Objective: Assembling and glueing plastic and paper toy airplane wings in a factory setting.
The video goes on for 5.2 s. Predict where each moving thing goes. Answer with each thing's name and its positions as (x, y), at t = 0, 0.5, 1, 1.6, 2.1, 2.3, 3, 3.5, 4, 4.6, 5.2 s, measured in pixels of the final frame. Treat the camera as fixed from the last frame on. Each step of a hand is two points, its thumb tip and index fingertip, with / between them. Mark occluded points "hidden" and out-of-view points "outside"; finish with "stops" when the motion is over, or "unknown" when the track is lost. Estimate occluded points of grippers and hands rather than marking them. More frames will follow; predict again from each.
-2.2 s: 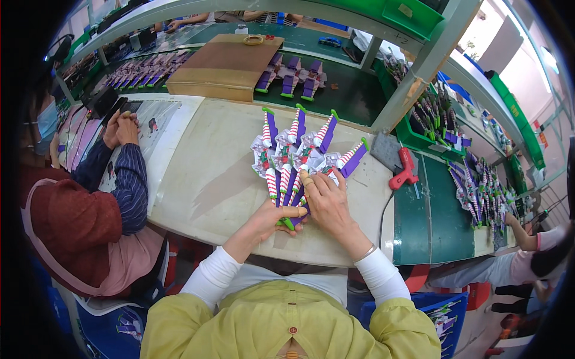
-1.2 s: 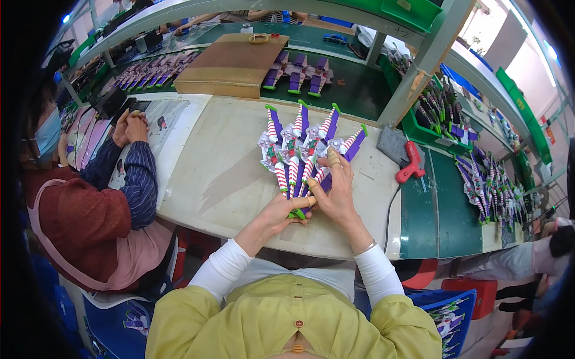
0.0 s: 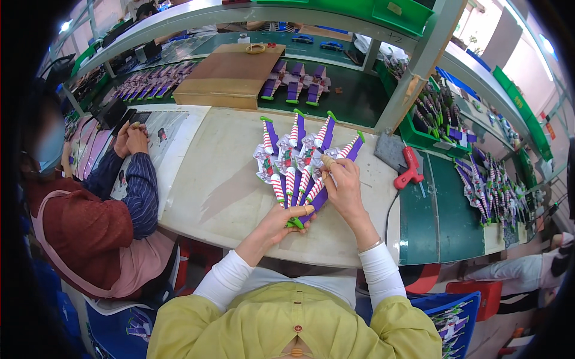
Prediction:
red hot glue gun: (411, 168) (411, 168) (411, 168) (411, 168) (411, 168) (411, 168) (411, 168) (411, 168) (415, 169) (350, 180) (346, 177)
right hand: (327, 175)/(324, 159) (324, 170)/(322, 155) (318, 188)/(320, 160) (316, 205)/(303, 175) (326, 194)/(325, 167) (324, 191)/(324, 163) (318, 194)/(324, 168) (417, 178)/(414, 185) (414, 168)/(407, 171) (350, 201)/(353, 195) (349, 197)/(355, 193)

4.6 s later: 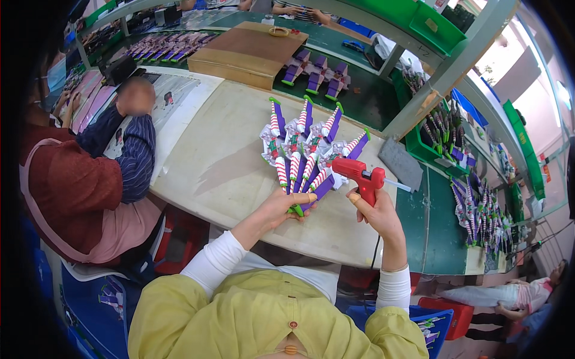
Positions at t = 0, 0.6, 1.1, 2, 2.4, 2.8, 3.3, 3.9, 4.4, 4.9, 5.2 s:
red hot glue gun: (361, 175) (356, 171) (359, 170) (368, 157) (364, 159) (339, 151) (339, 142) (343, 132) (326, 138) (309, 146) (309, 138)
right hand: (351, 197)/(354, 192) (350, 194)/(357, 190) (353, 194)/(359, 189) (358, 175)/(365, 169) (358, 177)/(366, 171) (339, 176)/(344, 169) (339, 167)/(345, 158) (339, 153)/(346, 150) (333, 165)/(340, 154) (324, 174)/(329, 160) (325, 165)/(333, 158)

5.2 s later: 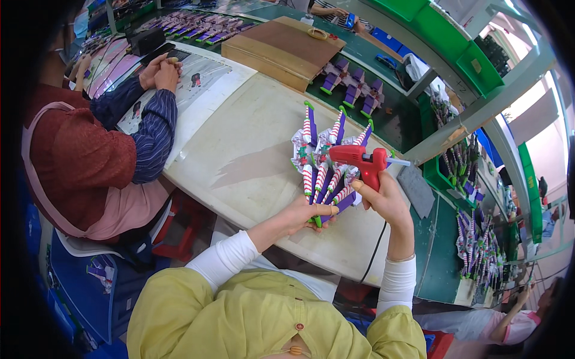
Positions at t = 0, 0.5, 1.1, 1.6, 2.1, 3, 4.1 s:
bunch of purple and white toy wings: (329, 160) (329, 158) (329, 157) (330, 159) (330, 161) (330, 159) (390, 167)
red hot glue gun: (362, 161) (362, 143) (356, 144) (339, 161) (338, 153) (335, 138) (400, 190)
left hand: (338, 209)/(335, 208) (337, 208)/(335, 208) (338, 209)/(336, 209) (337, 210)/(336, 208) (337, 210)/(337, 208) (338, 209)/(337, 207) (374, 223)/(375, 221)
right hand: (353, 182)/(360, 176) (353, 162)/(359, 155) (349, 162)/(359, 155) (336, 186)/(341, 163) (333, 178)/(339, 159) (323, 160)/(334, 149) (395, 201)/(395, 200)

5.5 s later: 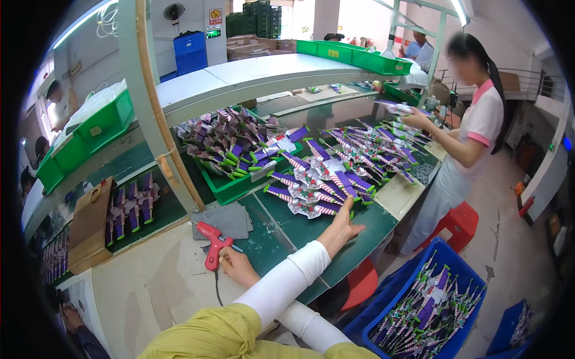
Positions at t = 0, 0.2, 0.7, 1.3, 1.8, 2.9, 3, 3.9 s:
red hot glue gun: (215, 244) (211, 244) (214, 235) (232, 221) (233, 232) stops
left hand: (353, 193)/(353, 204) (342, 211)/(346, 222) (196, 302)/(202, 295) (134, 284)/(129, 278) (127, 234)/(113, 233) (110, 231)/(97, 229) stops
right hand: (220, 258)/(221, 254) (218, 257)/(221, 252) (210, 252)/(238, 230) (233, 233)/(252, 217) (159, 210)/(169, 212) (136, 214)/(137, 224) (134, 215)/(134, 224) (131, 218)/(132, 222)

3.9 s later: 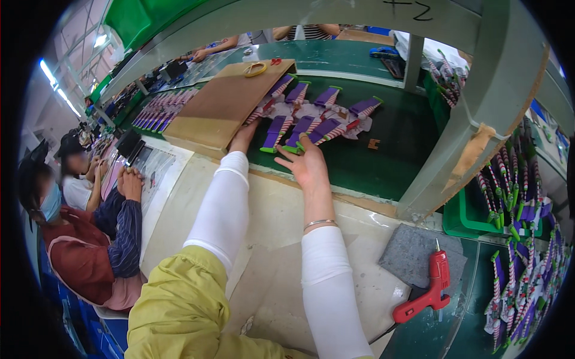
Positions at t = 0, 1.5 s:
left hand: (261, 119)/(243, 108) (259, 137)/(253, 119)
right hand: (302, 134)/(298, 135) (293, 150)/(292, 149)

